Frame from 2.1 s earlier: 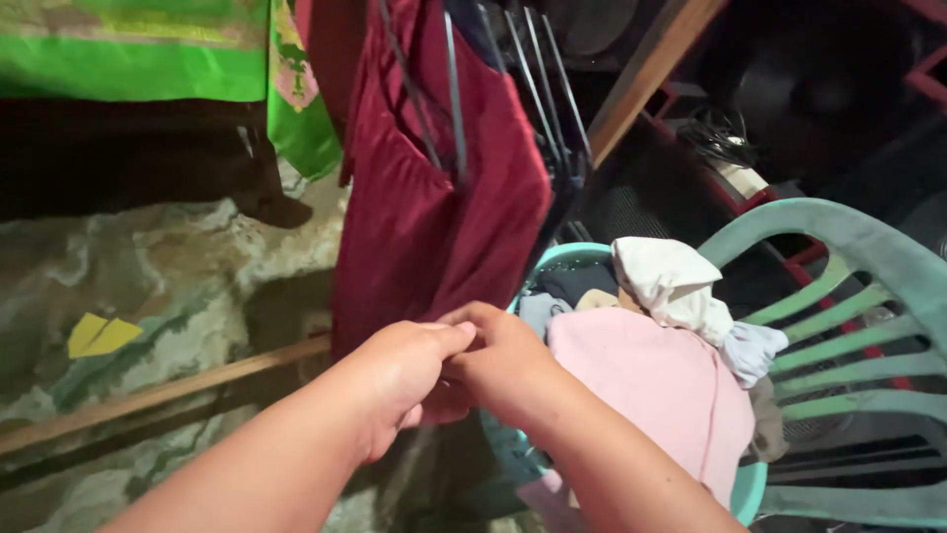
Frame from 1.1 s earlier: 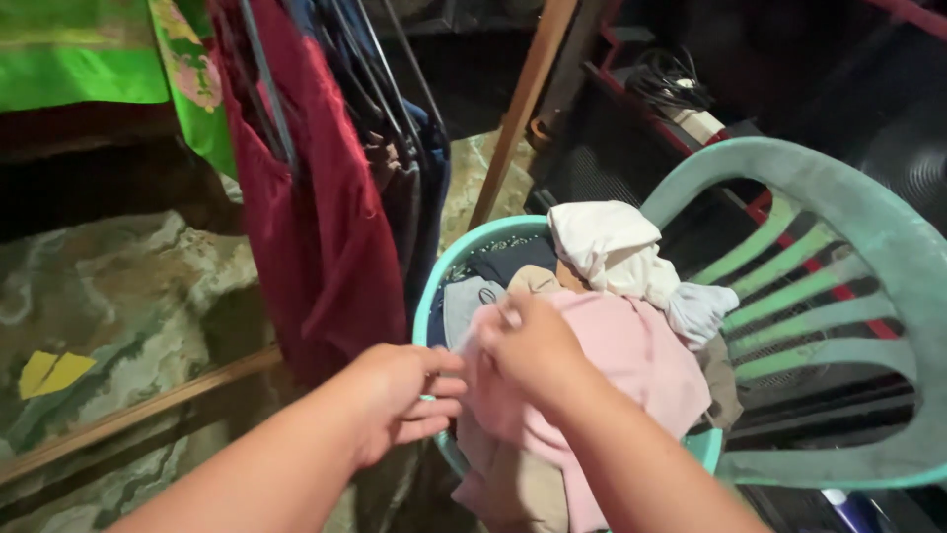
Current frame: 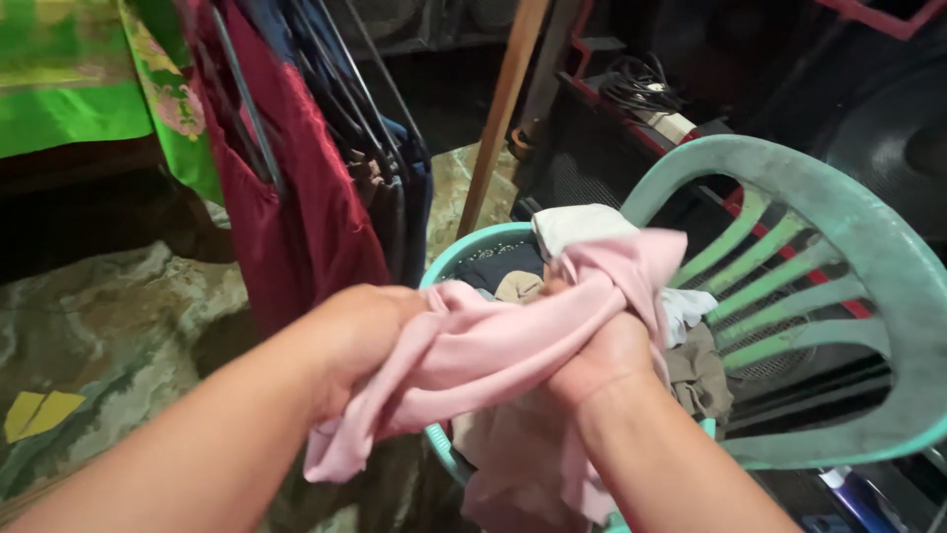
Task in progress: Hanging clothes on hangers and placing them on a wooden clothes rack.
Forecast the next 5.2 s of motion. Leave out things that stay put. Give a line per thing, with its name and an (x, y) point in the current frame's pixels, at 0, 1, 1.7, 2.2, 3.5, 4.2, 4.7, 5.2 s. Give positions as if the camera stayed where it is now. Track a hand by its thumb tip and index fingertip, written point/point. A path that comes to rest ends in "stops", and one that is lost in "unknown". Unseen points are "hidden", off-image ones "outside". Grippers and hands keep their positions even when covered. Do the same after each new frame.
pink buttoned blouse: (511, 343) (407, 253) outside hidden outside outside outside outside
left hand: (444, 301)/(459, 327) (240, 225)/(313, 262) outside outside outside outside outside outside
right hand: (583, 258)/(571, 273) (385, 199)/(323, 207) outside outside outside outside (15, 173)/outside outside

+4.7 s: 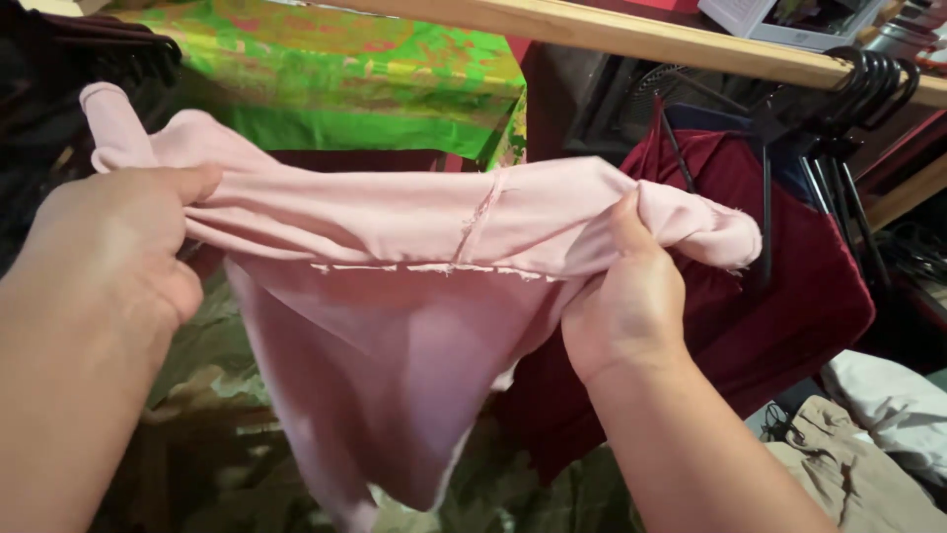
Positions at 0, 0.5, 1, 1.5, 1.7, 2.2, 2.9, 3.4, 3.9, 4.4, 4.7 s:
pink buttoned blouse: (407, 289) (417, 228) (434, 209) (447, 293) (423, 268) (424, 276) (301, 267) (375, 349) (453, 345) (450, 277) (450, 296)
left hand: (203, 173)/(168, 171) (398, 180)/(419, 196) (342, 7)/outside (478, 242)/(492, 191) (414, 189)/(413, 206) (269, 83)/(307, 96) (126, 66)/(192, 114) (336, 97)/(377, 143) (463, 270)/(473, 320) (399, 281)/(412, 212) (403, 283)/(383, 276)
right hand: (634, 196)/(606, 181) (412, 297)/(368, 253) (451, 369)/(446, 337) (575, 149)/(550, 155) (594, 139)/(535, 141) (527, 232)/(527, 230) (678, 240)/(719, 196) (440, 333)/(380, 330) (541, 202)/(509, 202) (531, 171)/(487, 146) (622, 149)/(586, 130)

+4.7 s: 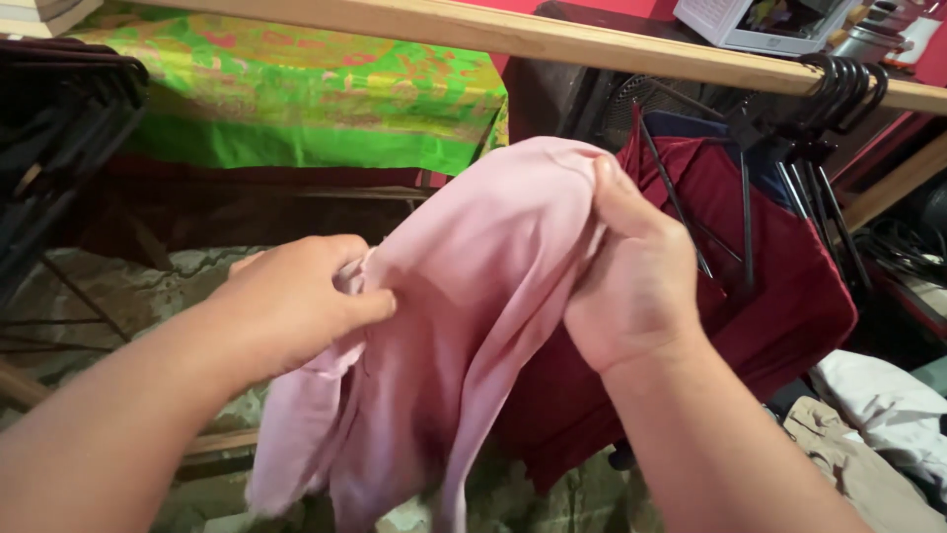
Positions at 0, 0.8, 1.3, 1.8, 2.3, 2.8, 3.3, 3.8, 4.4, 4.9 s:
pink buttoned blouse: (436, 318) (364, 285) (368, 291) (449, 339) (421, 294) (393, 314) (465, 314) (439, 344) (429, 336) (413, 298)
left hand: (389, 305)/(368, 298) (349, 162)/(391, 168) (255, 94)/(295, 115) (362, 214)/(375, 226) (325, 198)/(338, 207) (376, 225)/(386, 245) (450, 249)/(425, 145) (353, 303)/(354, 305) (266, 293)/(270, 314) (272, 165)/(315, 168)
right hand: (603, 167)/(567, 149) (521, 202)/(554, 166) (512, 204)/(480, 192) (537, 218)/(495, 207) (591, 206)/(547, 187) (598, 220)/(551, 204) (543, 216)/(494, 208) (641, 254)/(586, 215) (630, 239)/(570, 217) (616, 241)/(551, 244)

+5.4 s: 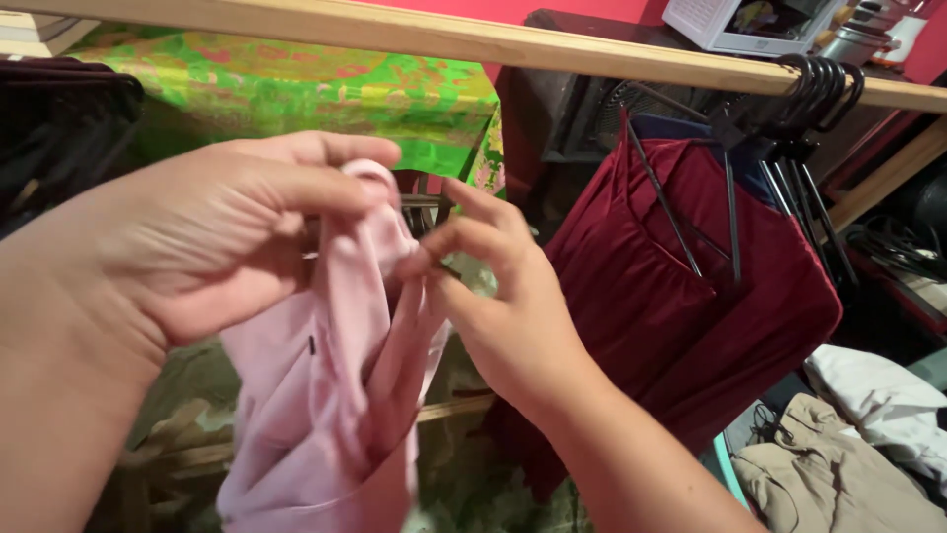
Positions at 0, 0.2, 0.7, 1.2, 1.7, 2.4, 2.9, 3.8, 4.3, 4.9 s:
pink buttoned blouse: (340, 378) (356, 400) (427, 328) (417, 316) (402, 375) (397, 370) (374, 376) (239, 426) (215, 408) (260, 404)
black plastic hanger: hidden hidden hidden hidden hidden hidden hidden hidden (65, 202) (262, 238)
left hand: (360, 183)/(383, 158) (399, 265)/(414, 232) (291, 289)/(331, 227) (349, 283)/(311, 174) (271, 290)/(289, 255) (301, 312)/(308, 283) (234, 313)/(266, 313) (63, 199)/(61, 195) (28, 231)/outside (228, 293)/(224, 261)
right hand: (430, 283)/(420, 266) (404, 295)/(394, 255) (541, 323)/(502, 237) (495, 308)/(503, 209) (561, 339)/(540, 274) (546, 335)/(539, 293) (518, 300)/(545, 244) (344, 295)/(302, 230) (224, 263)/(200, 242) (323, 203)/(300, 249)

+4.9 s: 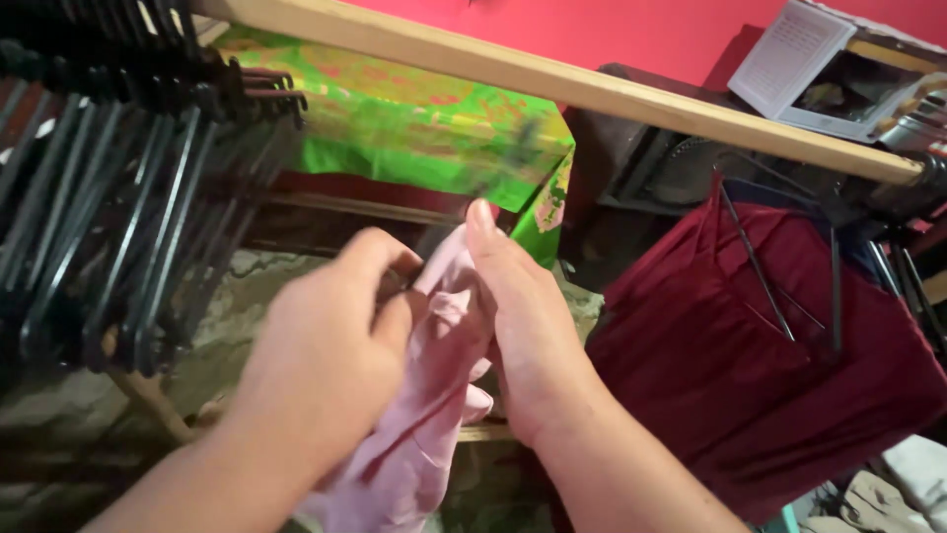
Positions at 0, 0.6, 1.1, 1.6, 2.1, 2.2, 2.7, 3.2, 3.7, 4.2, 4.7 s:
pink buttoned blouse: (414, 400) (450, 475) (460, 505) (451, 448) (470, 430) (470, 429) (466, 401) (478, 369) (470, 377) (445, 378) (489, 360)
black plastic hanger: (444, 252) (504, 313) (515, 331) (485, 303) (458, 210) (434, 216) (453, 259) (440, 306) (460, 316) (415, 273) (443, 268)
left hand: (410, 296)/(406, 267) (463, 349)/(492, 265) (496, 379)/(549, 346) (449, 296)/(452, 331) (290, 256)/(315, 237) (295, 274)/(312, 254) (339, 328)/(340, 307) (317, 343)/(322, 330) (318, 314)/(331, 312) (293, 291)/(313, 281) (323, 275)/(342, 259)
right hand: (495, 229)/(458, 264) (473, 297)/(455, 313) (456, 356)/(456, 338) (443, 366)/(515, 307) (551, 356)/(536, 288) (543, 342)/(520, 282) (535, 312)/(496, 242) (588, 284)/(601, 195) (619, 282)/(605, 222) (557, 297)/(535, 230) (554, 289)/(524, 217)

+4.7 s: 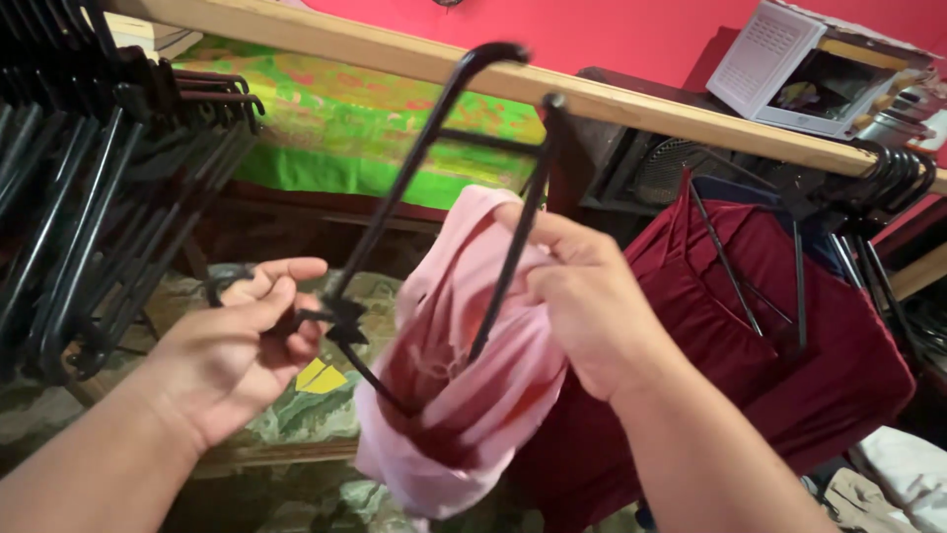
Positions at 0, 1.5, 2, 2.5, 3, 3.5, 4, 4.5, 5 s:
pink buttoned blouse: (459, 363) (442, 385) (384, 387) (404, 389) (474, 393) (430, 409) (450, 374) (425, 414) (405, 424)
black plastic hanger: (414, 274) (445, 437) (442, 298) (428, 262) (381, 206) (391, 228) (407, 351) (384, 421) (376, 353)
left hand: (291, 285)/(311, 268) (392, 299)/(409, 304) (377, 223)/(402, 232) (294, 254)/(318, 261) (247, 219)/(264, 208) (280, 260)/(293, 245) (296, 362)/(320, 363) (372, 427)/(379, 423) (371, 332)/(398, 330)
right hand: (520, 290)/(489, 219) (496, 333)/(428, 285) (460, 340)/(452, 329) (504, 377)/(497, 346) (510, 308)/(498, 263) (480, 310)/(476, 276) (547, 238)/(520, 230) (481, 335)/(483, 302) (433, 346)/(424, 280)

